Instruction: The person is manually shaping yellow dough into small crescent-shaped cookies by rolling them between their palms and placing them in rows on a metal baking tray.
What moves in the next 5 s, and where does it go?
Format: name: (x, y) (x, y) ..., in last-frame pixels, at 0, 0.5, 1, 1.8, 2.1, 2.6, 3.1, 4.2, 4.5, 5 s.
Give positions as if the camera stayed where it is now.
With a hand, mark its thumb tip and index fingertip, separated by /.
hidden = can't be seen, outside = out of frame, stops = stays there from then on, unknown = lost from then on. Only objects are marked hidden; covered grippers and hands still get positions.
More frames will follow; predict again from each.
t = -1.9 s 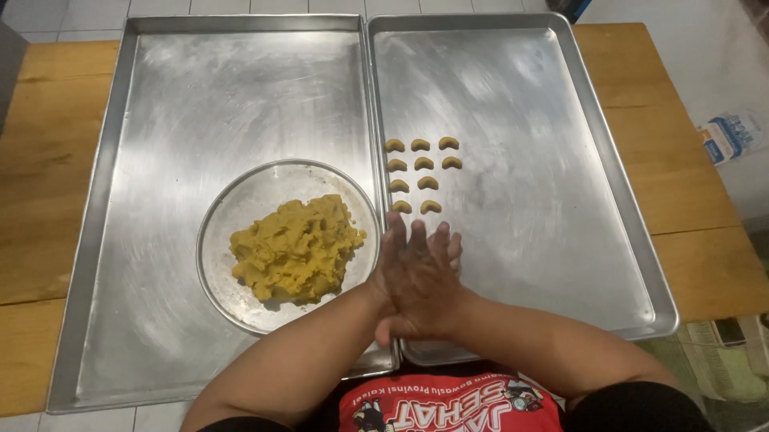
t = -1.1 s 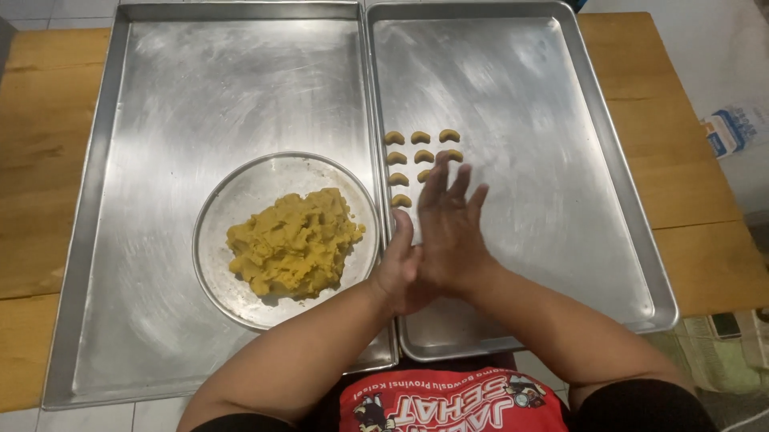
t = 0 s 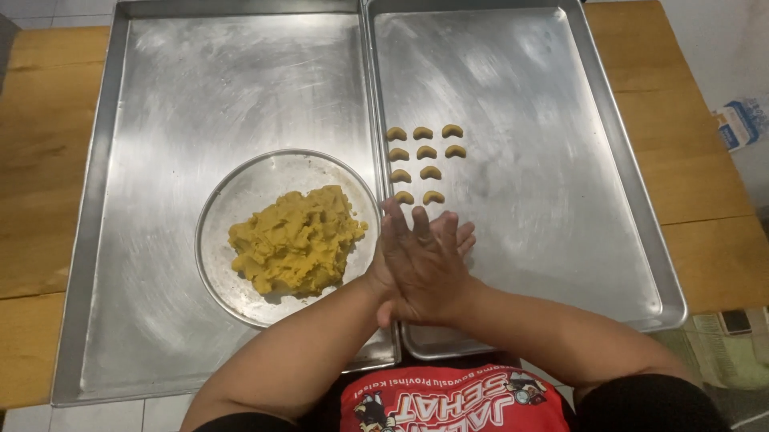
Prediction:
left hand: (372, 327)/(384, 217) (374, 187)/(434, 181) (392, 192)/(460, 204) (381, 205)/(474, 212) (381, 196)/(463, 199) (378, 195)/(464, 202) (377, 197)/(460, 201) (372, 200)/(468, 201) (381, 206)/(453, 206) (381, 203)/(452, 204)
right hand: (394, 270)/(425, 180) (392, 317)/(399, 203) (386, 341)/(397, 220) (421, 260)/(451, 162) (400, 323)/(414, 216) (399, 323)/(411, 219) (396, 316)/(409, 213) (416, 253)/(445, 160) (387, 335)/(402, 219) (381, 338)/(396, 222)

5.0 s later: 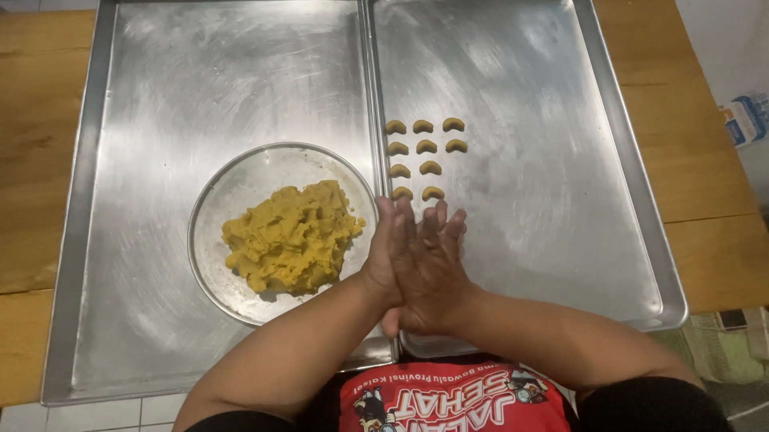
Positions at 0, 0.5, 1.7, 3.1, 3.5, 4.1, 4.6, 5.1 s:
small yellow dough piece: hidden hidden hidden hidden (432, 240) (435, 235) (452, 224) (465, 203)
left hand: (380, 202)/(454, 203) (385, 197)/(447, 199) (362, 202)/(467, 189) (386, 188)/(465, 186) (363, 197)/(461, 203) (365, 198)/(445, 195) (428, 213)/(442, 192) (435, 215)/(427, 189)
right hand: (380, 341)/(396, 222) (378, 347)/(398, 223) (413, 255)/(454, 161) (381, 306)/(416, 200) (459, 215)/(523, 127) (437, 246)/(437, 224) (453, 225)/(451, 217) (467, 203)/(470, 198)

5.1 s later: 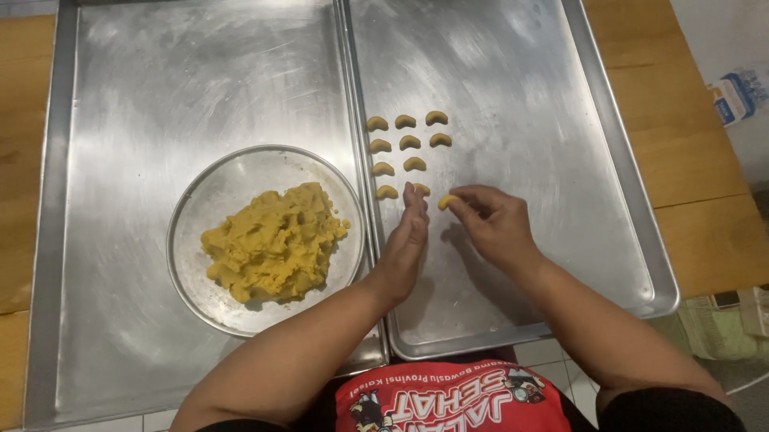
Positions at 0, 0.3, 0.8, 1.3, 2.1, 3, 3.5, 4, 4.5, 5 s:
small yellow dough piece: (447, 200) (446, 167) stops
small yellow dough piece: hidden hidden hidden hidden hidden (335, 247) hidden hidden hidden (279, 237)
left hand: (415, 215)/(409, 187) (424, 215)/(409, 182) (421, 211)/(408, 181) (428, 211)/(407, 181) (259, 193)/(282, 172) (282, 194)/(299, 174) (303, 198)/(339, 184) (267, 200)/(352, 188) (233, 184)/(255, 165) (172, 213)/(285, 162)
right hand: (451, 200)/(453, 193) (452, 165)/(453, 160) (445, 170)/(452, 155) (456, 173)/(458, 161) (337, 248)/(322, 241) (338, 246)/(332, 241) (319, 254)/(310, 249) (306, 253)/(289, 246) (319, 192)/(311, 190) (329, 247)/(327, 244)

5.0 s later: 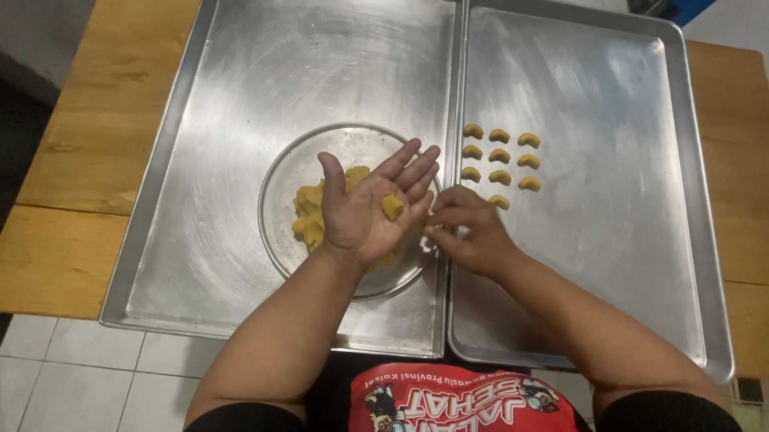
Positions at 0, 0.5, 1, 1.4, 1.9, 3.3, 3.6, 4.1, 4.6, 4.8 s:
left hand: (311, 158)/(414, 140) (472, 169)/(558, 191) (452, 188)/(509, 201) (460, 187)/(532, 211) (457, 180)/(532, 201) (453, 183)/(536, 199) (461, 180)/(517, 196) (475, 187)/(551, 207) (468, 194)/(531, 199) (458, 204)/(535, 223)
right hand: (425, 229)/(424, 226) (470, 331)/(474, 221) (471, 306)/(495, 212) (450, 324)/(479, 220) (458, 310)/(484, 211) (472, 277)/(502, 178) (449, 304)/(482, 198) (448, 315)/(491, 206) (450, 319)/(489, 211) (499, 261)/(545, 174)

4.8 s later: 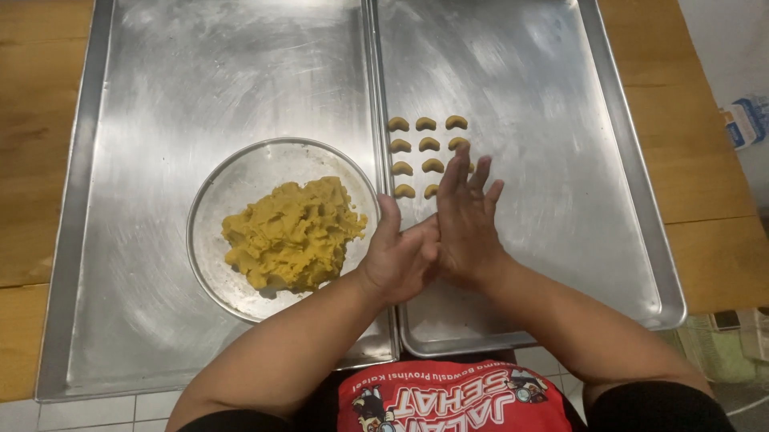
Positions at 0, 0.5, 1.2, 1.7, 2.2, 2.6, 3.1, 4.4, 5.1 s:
left hand: (377, 207)/(461, 210) (377, 201)/(469, 211) (371, 196)/(463, 210) (349, 180)/(454, 174) (363, 195)/(465, 194) (371, 193)/(459, 194) (376, 192)/(463, 197) (384, 184)/(469, 199) (370, 194)/(447, 194)
right hand: (422, 259)/(454, 162) (419, 253)/(453, 157) (384, 295)/(401, 181) (402, 259)/(430, 184) (412, 261)/(444, 175) (397, 321)/(412, 213) (399, 316)/(414, 210) (396, 269)/(411, 165) (415, 260)/(442, 168)

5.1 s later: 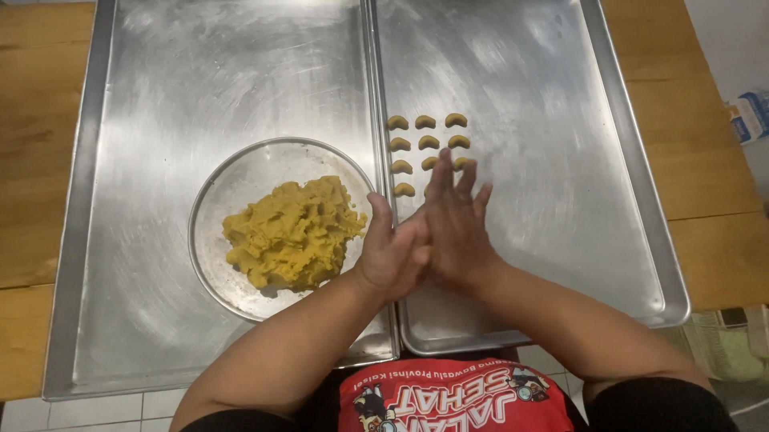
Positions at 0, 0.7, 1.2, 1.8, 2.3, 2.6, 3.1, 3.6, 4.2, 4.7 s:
small yellow dough piece: hidden hidden hidden hidden hidden hidden (438, 223) (450, 226) (457, 221) (473, 186)
left hand: (368, 193)/(445, 192) (380, 182)/(455, 173) (378, 201)/(456, 198) (384, 185)/(456, 195) (387, 181)/(466, 178) (370, 189)/(472, 199) (362, 195)/(447, 191) (418, 203)/(436, 193) (444, 210)/(443, 202) (457, 214)/(446, 196)
right hand: (413, 258)/(440, 166) (385, 310)/(418, 194) (391, 285)/(432, 181) (383, 315)/(411, 207) (384, 298)/(417, 196) (419, 221)/(482, 133) (437, 248)/(446, 216) (451, 236)/(451, 219) (458, 222)/(456, 214) (480, 184)/(481, 181)

